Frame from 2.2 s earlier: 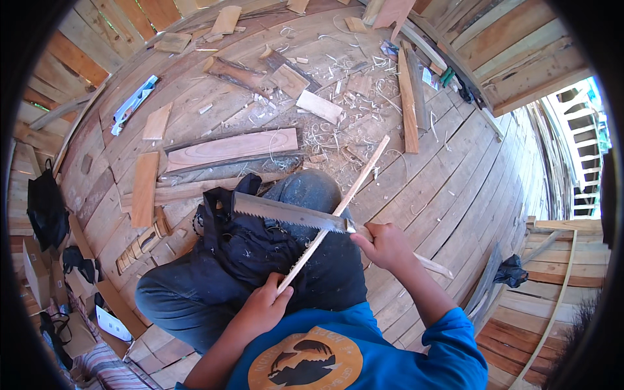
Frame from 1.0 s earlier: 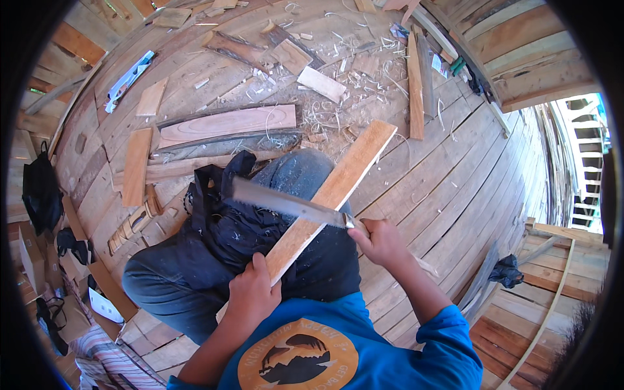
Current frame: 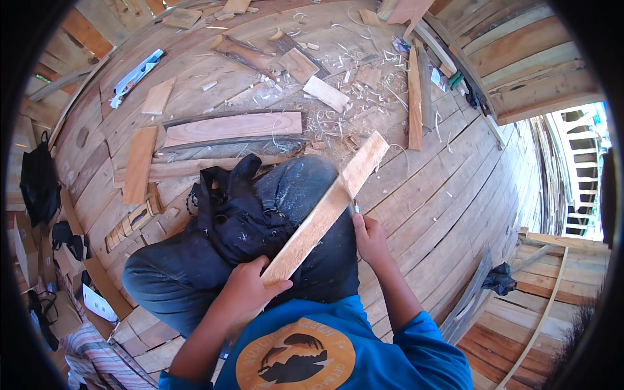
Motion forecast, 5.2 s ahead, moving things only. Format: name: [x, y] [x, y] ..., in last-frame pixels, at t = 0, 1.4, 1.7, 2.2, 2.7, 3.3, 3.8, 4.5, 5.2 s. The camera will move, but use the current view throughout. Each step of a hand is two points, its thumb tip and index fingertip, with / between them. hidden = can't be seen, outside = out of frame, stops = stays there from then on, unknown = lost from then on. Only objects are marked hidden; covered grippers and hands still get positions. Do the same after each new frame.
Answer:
hand saw with long wooden handle: [355, 206] [340, 224] [347, 220] [344, 216] [373, 208] [389, 195] [339, 234] [369, 223] [353, 218]
long thin wooden slat: [323, 216] [324, 209] [326, 210] [324, 211] [326, 214] [332, 212] [332, 215] [331, 212] [343, 188]
left hand: [285, 285]/[267, 263] [290, 264]/[287, 257] [291, 265]/[286, 263] [293, 265]/[287, 261] [289, 272]/[284, 266] [292, 272]/[287, 264] [292, 276]/[286, 265] [295, 278]/[284, 266] [302, 260]/[292, 251]
right hand: [353, 215]/[356, 228] [339, 234]/[363, 239] [343, 234]/[366, 239] [343, 228]/[367, 231] [372, 220]/[385, 228] [386, 207]/[398, 220] [349, 231]/[373, 235] [369, 230]/[386, 240] [349, 230]/[362, 237]

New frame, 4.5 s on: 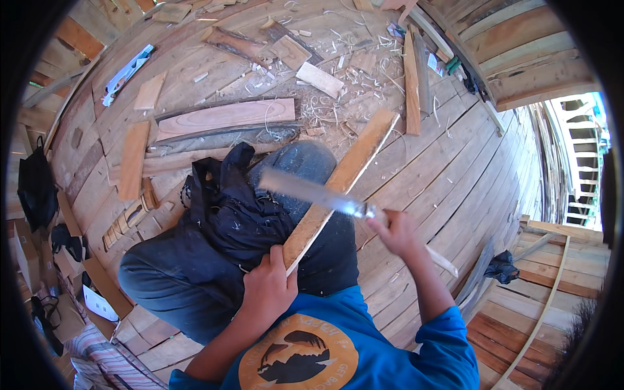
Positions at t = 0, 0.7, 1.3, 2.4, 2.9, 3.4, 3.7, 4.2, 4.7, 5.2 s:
hand saw with long wooden handle: [369, 211] [351, 205] [338, 179] [410, 157] [422, 146] [428, 136] [357, 202] [414, 161] [456, 140] [378, 167]
long thin wooden slat: [329, 200] [340, 174] [332, 146] [344, 171] [350, 169] [350, 166] [351, 163] [352, 163] [356, 161] [347, 155]
left hand: [292, 269]/[281, 257] [299, 250]/[289, 241] [299, 218]/[295, 212] [311, 229]/[299, 217] [311, 232]/[299, 219] [316, 230]/[303, 218] [316, 226]/[303, 215] [317, 226]/[304, 218] [317, 226]/[304, 219] [312, 216]/[307, 220]
right hand: [369, 218]/[387, 228] [348, 218]/[361, 225] [343, 194]/[351, 205] [403, 168]/[409, 184] [411, 157]/[418, 174] [419, 145]/[426, 165] [364, 200]/[383, 202] [409, 166]/[419, 182] [447, 143]/[448, 163] [382, 168]/[393, 175]

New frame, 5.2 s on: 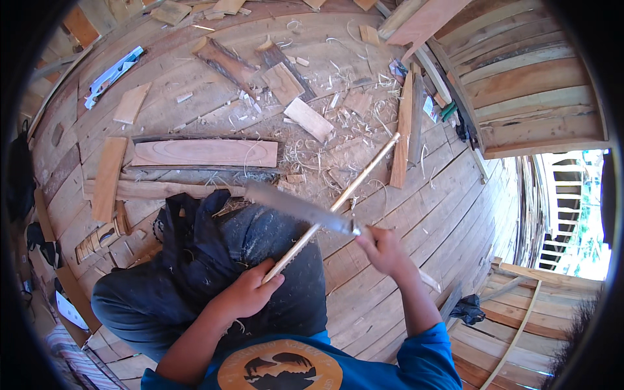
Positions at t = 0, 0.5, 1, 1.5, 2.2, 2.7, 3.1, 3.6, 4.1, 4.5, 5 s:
hand saw with long wooden handle: [354, 229] [338, 226] [360, 208] [355, 205] [346, 199] [405, 182] [394, 198] [416, 215] [340, 243] [355, 221] [335, 235]
long thin wooden slat: [324, 217] [321, 219] [317, 217] [316, 216] [313, 217] [323, 222] [324, 232] [322, 227] [315, 232] [317, 227] [317, 224]
left hand: [282, 278]/[276, 278] [281, 278]/[280, 272] [283, 273]/[285, 271] [286, 271]/[288, 264] [283, 273]/[284, 270] [282, 278]/[280, 275] [281, 285]/[268, 276] [288, 282]/[267, 271] [288, 274]/[269, 262] stops
right hand: [358, 233]/[368, 237] [337, 235]/[355, 236] [357, 218]/[375, 217] [347, 221]/[368, 222] [340, 217]/[357, 217] [399, 192]/[402, 205] [380, 209]/[382, 212] [405, 222]/[400, 225] [345, 253]/[356, 258] [354, 233]/[371, 234] [344, 242]/[359, 244]

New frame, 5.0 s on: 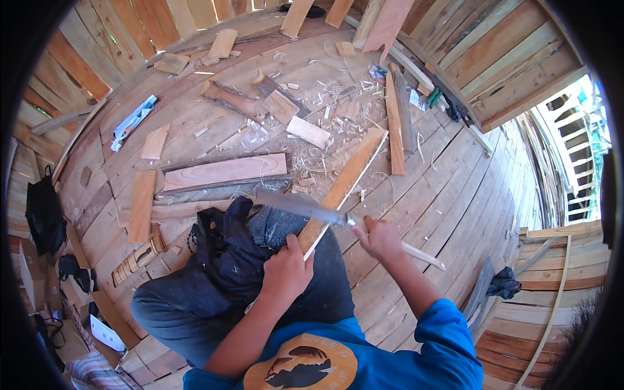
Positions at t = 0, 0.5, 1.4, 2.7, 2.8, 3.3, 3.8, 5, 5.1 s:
hand saw with long wooden handle: [349, 220] [371, 198] [374, 189] [388, 169] [399, 165] [366, 177] [368, 187] [358, 193] [371, 176]
right hand: [357, 223]/[372, 225] [369, 209]/[386, 213] [372, 202]/[389, 204] [385, 181]/[399, 186] [393, 175]/[408, 183] [365, 190]/[384, 192] [368, 195]/[386, 191] [363, 199]/[382, 194] [368, 192]/[386, 188]

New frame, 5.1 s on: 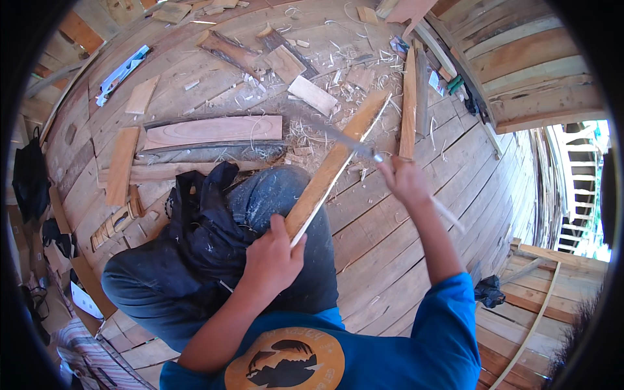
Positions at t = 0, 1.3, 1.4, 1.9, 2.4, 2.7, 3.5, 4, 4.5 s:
hand saw with long wooden handle: [377, 158] [390, 153] [357, 181] [407, 137] [389, 193] [357, 195] [326, 214] [334, 212] [338, 215]
long thin wooden slat: [324, 178] [328, 176] [324, 178] [327, 178] [311, 179] [295, 166] [291, 125] [251, 132] [275, 145]
left hand: [301, 238]/[282, 229] [298, 239]/[283, 229] [297, 239]/[281, 230] [296, 238]/[282, 228] [286, 229]/[281, 226] [272, 233]/[274, 234] [249, 252]/[267, 225] [207, 284]/[243, 258] [225, 310]/[242, 284]
right hand: [371, 176]/[391, 174] [388, 161]/[401, 173] [362, 186]/[380, 187] [408, 146]/[419, 154] [385, 199]/[382, 209] [355, 208]/[360, 206] [318, 221]/[321, 228] [325, 216]/[332, 228] [326, 214]/[333, 227]

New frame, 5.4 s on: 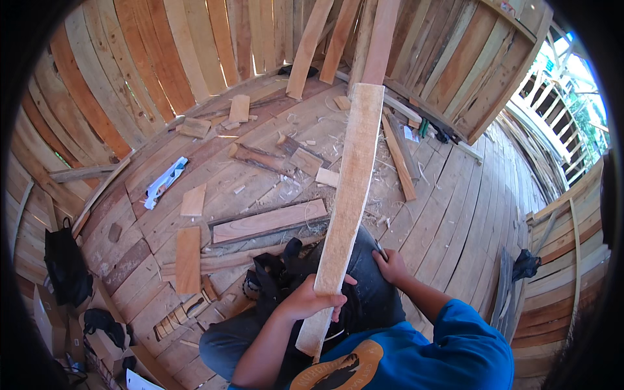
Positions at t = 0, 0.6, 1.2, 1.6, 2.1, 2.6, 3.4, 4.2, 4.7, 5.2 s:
hand saw with long wooden handle: [381, 252] [376, 243] [417, 224] [384, 248] [370, 256] [380, 237] [380, 229] [369, 230] [365, 248] [361, 247]
long thin wooden slat: [347, 213] [348, 226] [372, 230] [360, 243] [358, 246] [358, 244] [355, 241] [351, 242] stops
left hand: [346, 299]/[353, 283] [350, 296]/[354, 283] [374, 279]/[375, 275] [366, 272]/[368, 274] [363, 274]/[366, 277] [367, 271]/[367, 274] [365, 270]/[365, 272] stops
right hand: [374, 253]/[380, 261] [375, 247]/[380, 257] [418, 229]/[413, 241] [388, 253]/[390, 264] [378, 258]/[390, 260] [383, 241]/[396, 241] [384, 234]/[397, 234] [375, 240]/[389, 236] [372, 245]/[386, 238] [370, 248]/[384, 238]

